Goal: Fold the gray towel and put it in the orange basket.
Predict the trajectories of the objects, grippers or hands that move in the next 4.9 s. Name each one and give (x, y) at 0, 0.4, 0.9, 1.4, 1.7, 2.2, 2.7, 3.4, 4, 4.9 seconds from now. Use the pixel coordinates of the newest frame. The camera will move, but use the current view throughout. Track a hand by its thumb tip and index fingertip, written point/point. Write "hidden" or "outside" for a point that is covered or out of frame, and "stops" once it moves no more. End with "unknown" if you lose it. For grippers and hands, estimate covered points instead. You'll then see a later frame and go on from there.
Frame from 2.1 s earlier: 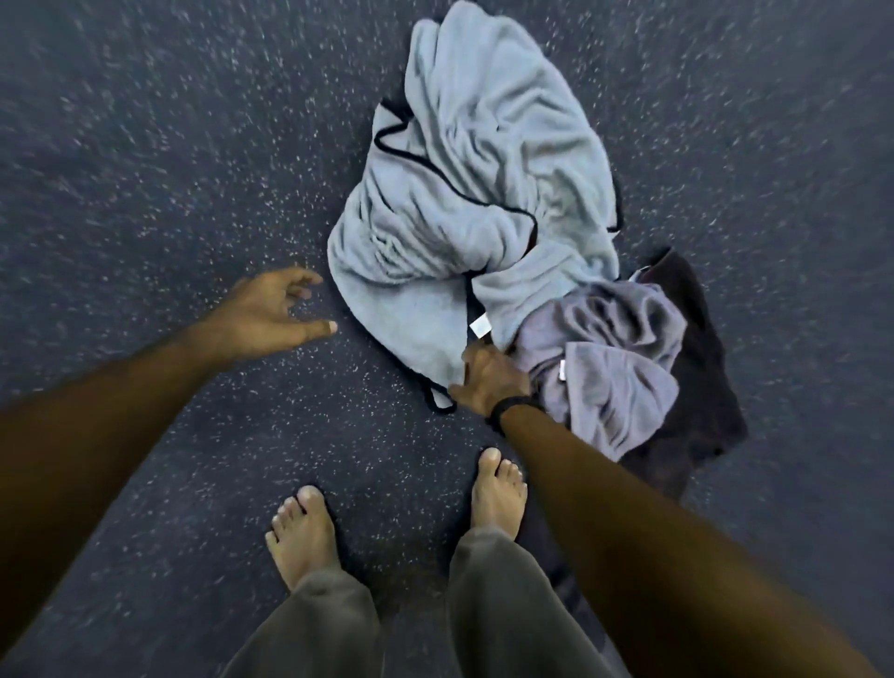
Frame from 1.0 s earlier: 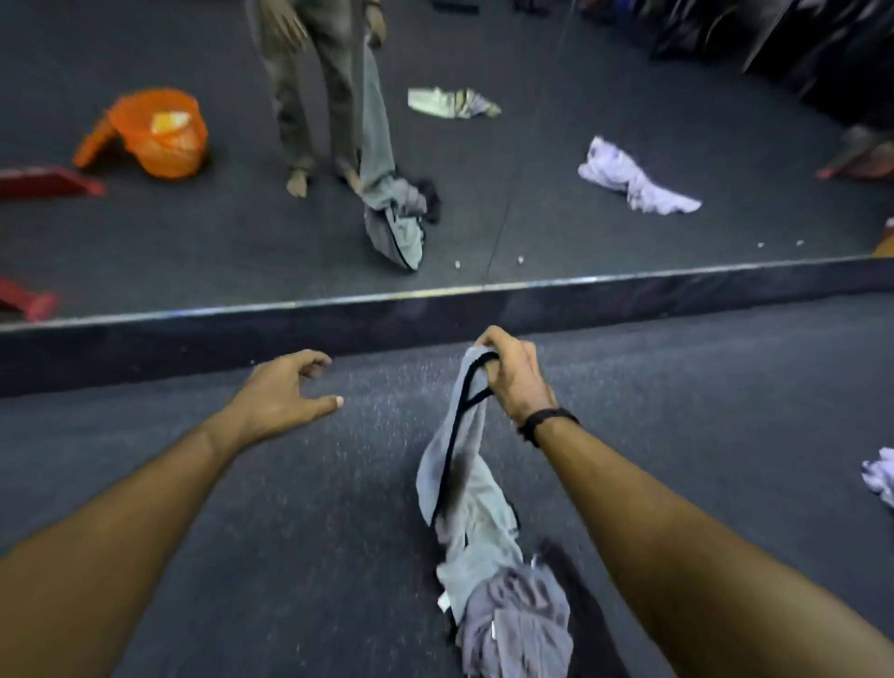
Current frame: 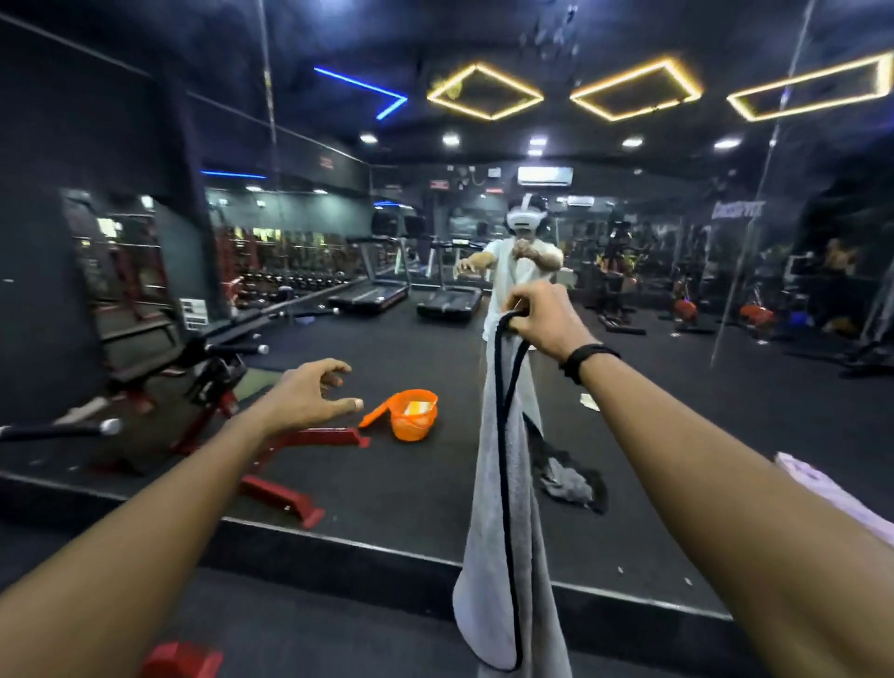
light gray towel with black trim: (508, 510) (289, 598) outside hidden hidden hidden hidden hidden hidden hidden
left hand: (356, 405)/(344, 371) outside unknown
right hand: (508, 324)/(500, 321) (224, 392)/(218, 393) outside unknown

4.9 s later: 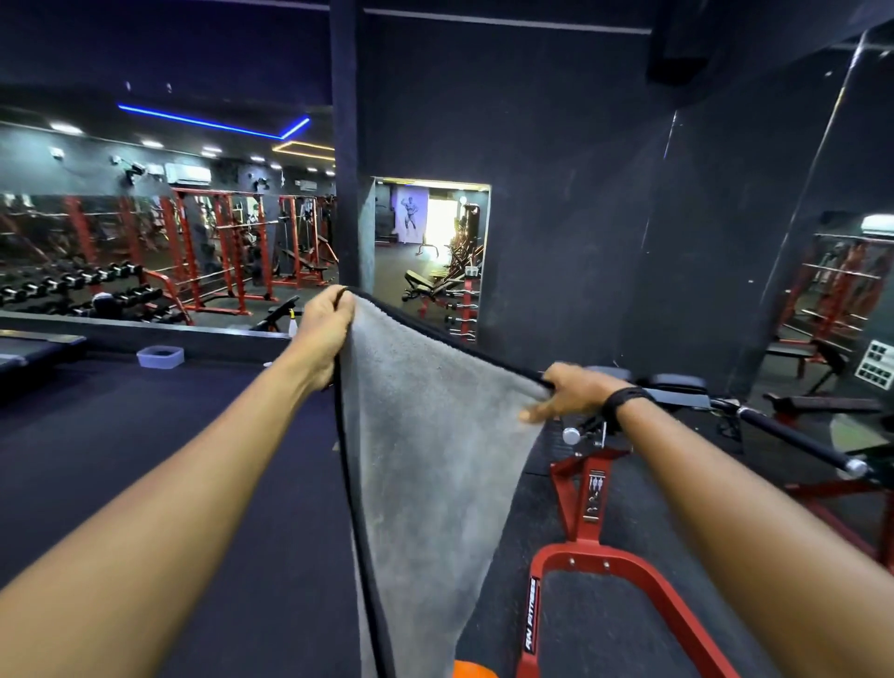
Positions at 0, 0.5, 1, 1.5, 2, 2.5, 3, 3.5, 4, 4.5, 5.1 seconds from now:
light gray towel with black trim: (430, 468) (440, 486) (462, 423) (454, 508) (444, 484) (428, 479) (431, 486) (417, 486) (412, 466) (421, 489) (435, 482)
left hand: (351, 295)/(360, 308) (330, 324)/(330, 338) (400, 310)/(398, 329) (368, 378)/(367, 388) (375, 372)/(376, 379) (379, 406)/(377, 402) (371, 374)/(366, 379) (354, 353)/(358, 352) (355, 337)/(348, 337) (342, 357)/(348, 342) (349, 373)/(334, 335)
right hand: (519, 423)/(546, 409) (531, 346)/(545, 329) (550, 309)/(541, 305) (523, 367)/(523, 377) (519, 356)/(509, 359) (507, 392)/(500, 383) (500, 376)/(498, 383) (512, 346)/(505, 350) (508, 332)/(502, 337) (499, 375)/(499, 359) (526, 358)/(539, 334)

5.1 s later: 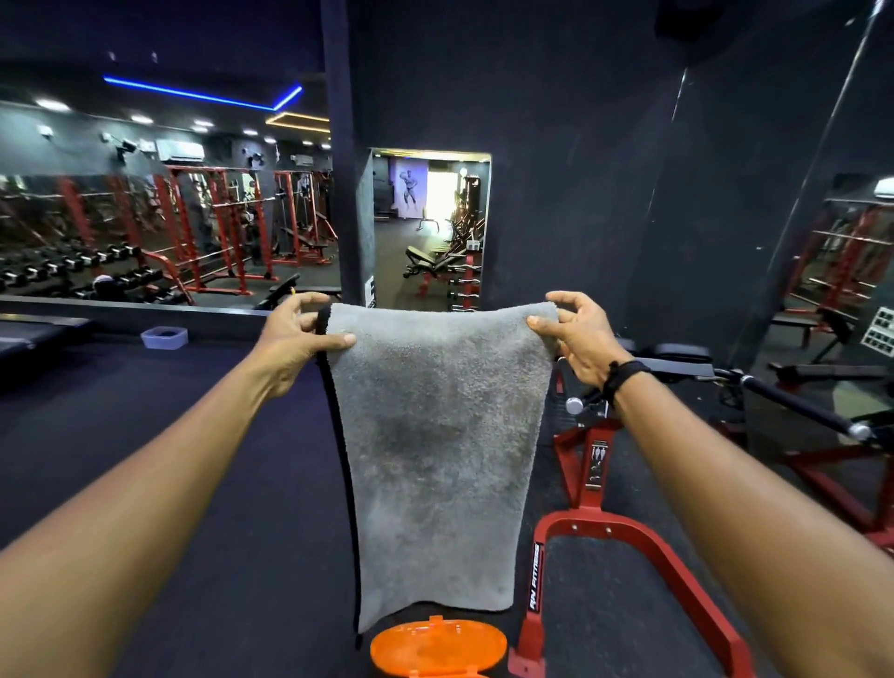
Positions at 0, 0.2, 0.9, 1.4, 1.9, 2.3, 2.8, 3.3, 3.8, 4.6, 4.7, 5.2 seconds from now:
light gray towel with black trim: (439, 450) (435, 453) (441, 385) (453, 471) (428, 410) (437, 415) (442, 416) (444, 436) (446, 476) (441, 410) (452, 396) (438, 351)
left hand: (350, 344)/(333, 306) (353, 346)/(342, 315) (388, 303)/(375, 281) (378, 339)/(382, 352) (357, 344)/(356, 333) (355, 352)/(327, 320) (353, 371)/(347, 335) (331, 417)/(340, 388) (373, 376)/(360, 379) (416, 364)/(421, 334) (405, 346)/(412, 312) (342, 335)/(340, 317)
right hand: (528, 326)/(542, 301) (527, 343)/(535, 323) (534, 297)/(534, 286) (524, 333)/(518, 343) (509, 350)/(507, 337) (517, 343)/(541, 306) (516, 357)/(529, 315) (521, 382)/(537, 372) (503, 370)/(527, 366) (467, 389)/(478, 333) (472, 421)/(468, 344) (529, 347)/(507, 341)

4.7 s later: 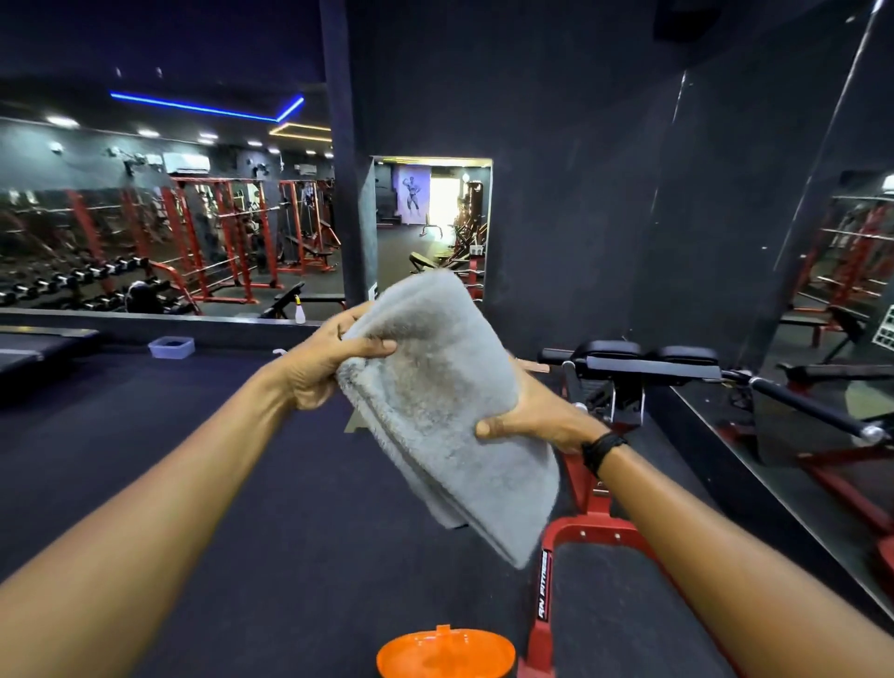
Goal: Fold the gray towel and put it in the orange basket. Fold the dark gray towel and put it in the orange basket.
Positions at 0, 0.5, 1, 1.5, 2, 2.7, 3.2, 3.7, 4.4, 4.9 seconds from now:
light gray towel with black trim: (450, 405) (436, 359) (464, 360) (522, 457) (505, 580) outside outside outside hidden hidden
left hand: (400, 356)/(408, 320) (339, 345)/(337, 327) (360, 348)/(342, 324) (386, 466)/(369, 440) (374, 512)/(370, 499) outside outside outside (479, 406)/(462, 384) (471, 312)/(450, 286)
right hand: (470, 430)/(467, 352) (528, 354)/(506, 347) (501, 313)/(508, 296) (514, 420)/(532, 398) (494, 549)/(515, 527) outside outside outside (546, 398)/(561, 380) (552, 303)/(568, 277)

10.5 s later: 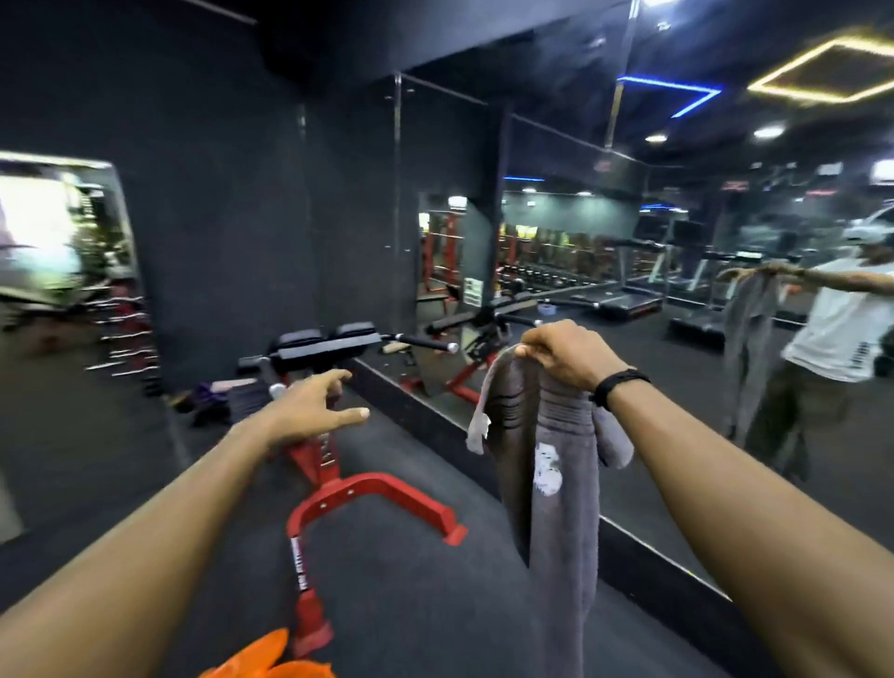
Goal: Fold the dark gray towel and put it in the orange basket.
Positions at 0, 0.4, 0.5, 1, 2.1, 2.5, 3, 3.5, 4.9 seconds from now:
dark gray towel with stripes: (553, 496) (325, 446) (285, 439) (215, 390) (154, 413) (186, 419) (217, 413) (165, 399) (201, 420)
left hand: (362, 416)/(341, 378) (167, 395)/(148, 369) (145, 389)/(129, 372) (163, 342)/(145, 342) (52, 297)/(63, 315) (153, 317)/(146, 321) (201, 309)/(186, 306) (87, 295)/(91, 290) (131, 333)/(130, 343)
right hand: (507, 344)/(515, 354) (301, 316)/(330, 326) (270, 310)/(295, 321) (183, 274)/(217, 280) (230, 322)/(230, 326) (174, 318)/(174, 309) (188, 311)/(190, 303) (227, 332)/(254, 327) (240, 319)/(247, 321)

